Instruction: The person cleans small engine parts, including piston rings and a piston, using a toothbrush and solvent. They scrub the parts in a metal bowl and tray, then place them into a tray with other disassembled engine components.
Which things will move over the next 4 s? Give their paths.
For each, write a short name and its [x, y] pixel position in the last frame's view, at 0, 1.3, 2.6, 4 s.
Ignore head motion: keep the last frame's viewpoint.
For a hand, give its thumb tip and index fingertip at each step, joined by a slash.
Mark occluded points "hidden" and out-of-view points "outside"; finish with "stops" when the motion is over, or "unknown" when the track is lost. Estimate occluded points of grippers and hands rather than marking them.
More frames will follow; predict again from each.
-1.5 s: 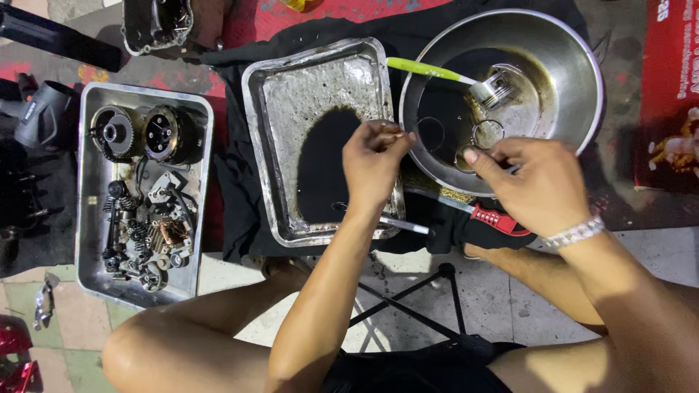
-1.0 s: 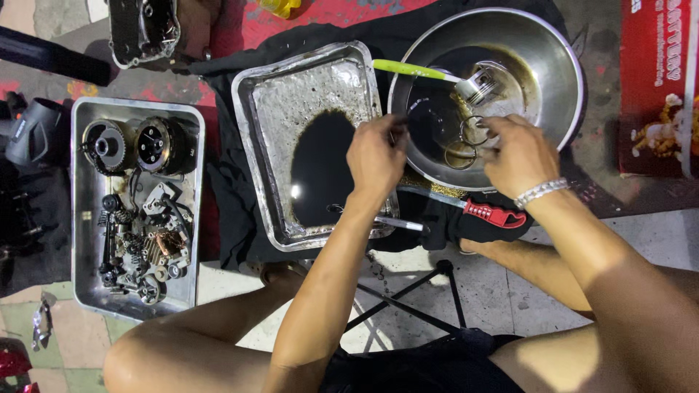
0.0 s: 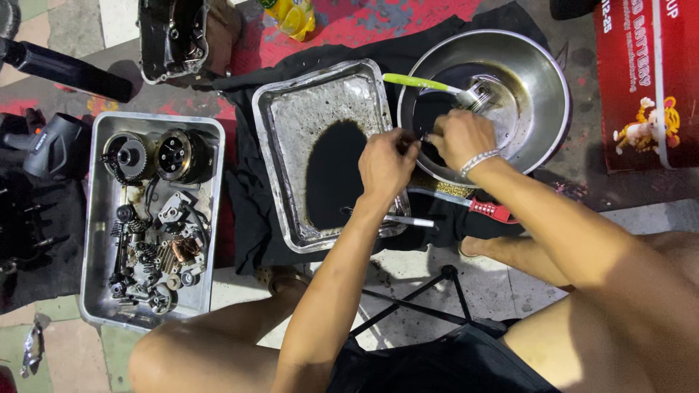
left hand: [415, 142]/[411, 136] [443, 244]/[437, 248] [436, 228]/[447, 233] [484, 258]/[454, 238]
right hand: [432, 140]/[442, 136] [486, 226]/[463, 234] [496, 231]/[485, 233] [498, 184]/[521, 172]

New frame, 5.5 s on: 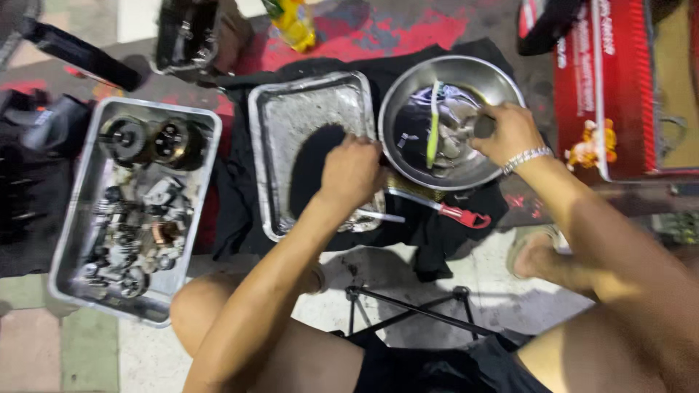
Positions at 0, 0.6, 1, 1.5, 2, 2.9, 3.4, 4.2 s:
metal piston: [481, 127] [485, 145] [484, 134] [485, 135] [482, 129] [450, 137] [434, 141] [441, 138]
green and white toothbrush: [434, 124] [430, 105] [431, 105] [432, 112] [415, 118] [411, 98] stops
left hand: [381, 172]/[377, 157] [424, 141]/[422, 137] [422, 141]/[413, 132] [411, 140]/[403, 127] [391, 99]/[394, 96] [439, 167]/[437, 115] [422, 169]/[418, 122] [419, 167]/[428, 123]
right hand: [473, 146]/[485, 116] [482, 160]/[491, 130] [481, 152]/[492, 118] [478, 152]/[489, 118] [477, 148]/[488, 114] [462, 160]/[456, 115] [450, 170]/[446, 114] [451, 165]/[450, 128]

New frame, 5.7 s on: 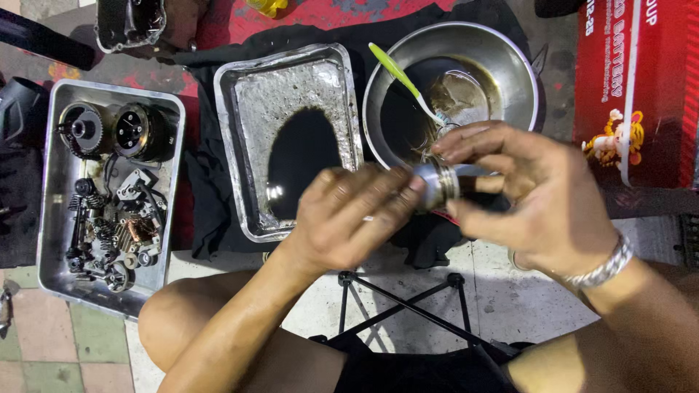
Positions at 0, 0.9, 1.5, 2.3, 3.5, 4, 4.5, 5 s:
metal piston: [435, 184] [427, 189] [420, 172] [571, 95] [546, 102] [542, 104] [517, 125] [509, 129]
thin piston ring: hidden hidden hidden hidden [441, 143] [430, 149] [449, 150] [441, 169]
left hand: [409, 199]/[416, 185] [412, 215]/[404, 174] [420, 199]/[392, 159] [416, 159]/[410, 156] [438, 145]/[434, 136] [427, 155]/[426, 147] [443, 149]/[445, 141] [456, 181]/[456, 174]
right hand: [453, 206]/[451, 164] [453, 210]/[449, 162] [444, 206]/[438, 140] [577, 98]/[566, 88] [550, 103]/[538, 92] [548, 105]/[537, 94] [533, 121]/[520, 118] [524, 127]/[511, 122]

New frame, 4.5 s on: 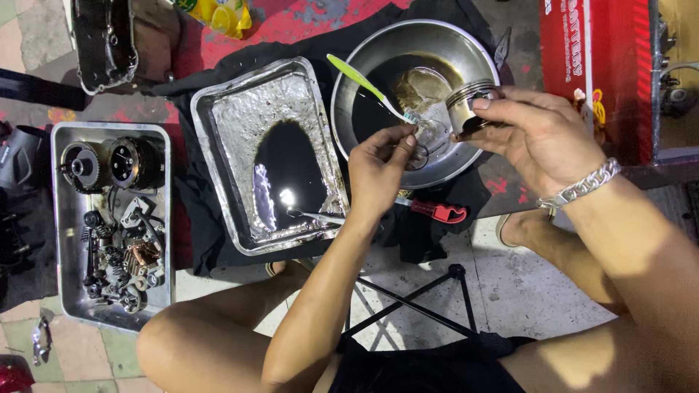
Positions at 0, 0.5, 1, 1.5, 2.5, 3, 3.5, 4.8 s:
metal piston: [473, 108] [468, 112] [462, 104] [457, 90] [451, 91] [451, 94] [440, 103] [439, 109]
dirty white toothbrush: [320, 216] [320, 216] [320, 216] [320, 216] [320, 216] [267, 192] [270, 151] [207, 215]
thin piston ring: [419, 140] [416, 159] [392, 189] hidden hidden hidden hidden hidden
left hand: [412, 139]/[415, 130] [431, 170]/[432, 162] [400, 187]/[395, 178] [282, 183]/[275, 170] [294, 214]/[294, 194] [297, 203]/[291, 193] [301, 148]/[291, 142] [223, 209]/[219, 206]
right hand: [487, 102]/[476, 100] [481, 109]/[469, 105] [460, 103]/[461, 97] [456, 85]/[459, 84] [454, 91]/[452, 85] [452, 93]/[452, 89] [438, 102]/[441, 88] [440, 109]/[440, 102]

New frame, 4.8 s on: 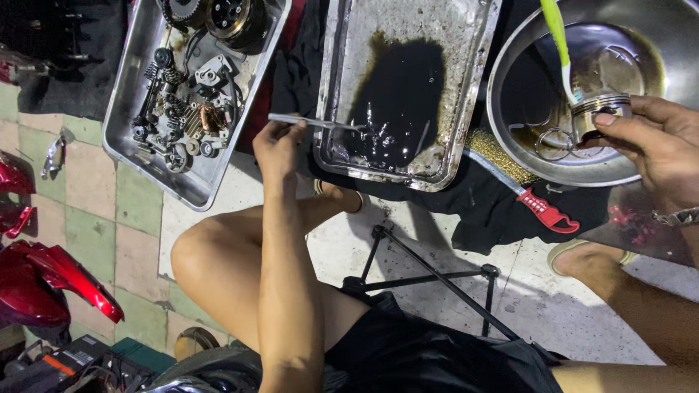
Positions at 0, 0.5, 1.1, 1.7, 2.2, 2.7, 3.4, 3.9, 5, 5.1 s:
metal piston: [601, 120] [608, 121] [643, 125] [643, 127] [660, 144] [671, 136] [675, 133] [677, 133] [645, 131] [643, 133]
green and white toothbrush: [560, 46] [560, 46] [560, 46] [560, 46] [560, 46] [636, 44] [615, 65] [611, 95] outside outside
dirty white toothbrush: [317, 122] [367, 92] [373, 150] [384, 148] [421, 138] stops
left hand: [305, 122]/[301, 118] [351, 95]/[349, 95] [333, 170]/[325, 167] [346, 171]/[323, 151] [555, 78]/[530, 82] [622, 53]/[608, 39] [597, 51]/[582, 55] [593, 68]/[573, 57] outside outside
right hand: [608, 120]/[604, 113] [616, 122]/[614, 107] [648, 126]/[647, 115] [645, 130]/[648, 114] [661, 147]/[671, 142] [669, 142]/[672, 128] [673, 140]/[674, 131] [673, 140]/[677, 130] [645, 139]/[658, 122] [643, 141]/[654, 125]

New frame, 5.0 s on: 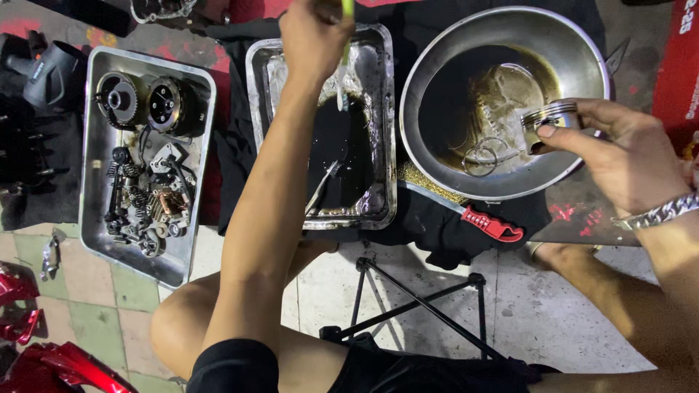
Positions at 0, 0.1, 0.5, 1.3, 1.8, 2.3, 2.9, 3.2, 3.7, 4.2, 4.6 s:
metal piston: [550, 126] [549, 128] [546, 131] [527, 132] [522, 127] [520, 130] [515, 135] stops
green and white toothbrush: [345, 52] [349, 43] [483, 56] [476, 100] stops
thin piston ring: hidden hidden hidden hidden [370, 114] [404, 175] [421, 175] [436, 163] [430, 169] [429, 185] [431, 198]
left hand: [346, 17]/[331, 8] [364, 5]/[352, 7] [503, 26]/[492, 5] [368, 121]/[359, 115] [364, 120]/[361, 113] [369, 170]/[371, 163] [393, 181]/[394, 166] [391, 190]/[388, 144] [402, 182]/[415, 171] [410, 183]/[419, 160] [416, 192]/[422, 178]
right hand: [547, 136]/[561, 114] [547, 138]/[558, 118] [540, 139]/[552, 124] [510, 147]/[541, 116] [507, 145]/[533, 112] [440, 168]/[435, 153] [461, 179]/[448, 165] [466, 178]/[465, 161] [458, 182]/[455, 147] [462, 189]/[454, 172] [456, 190]/[452, 183]

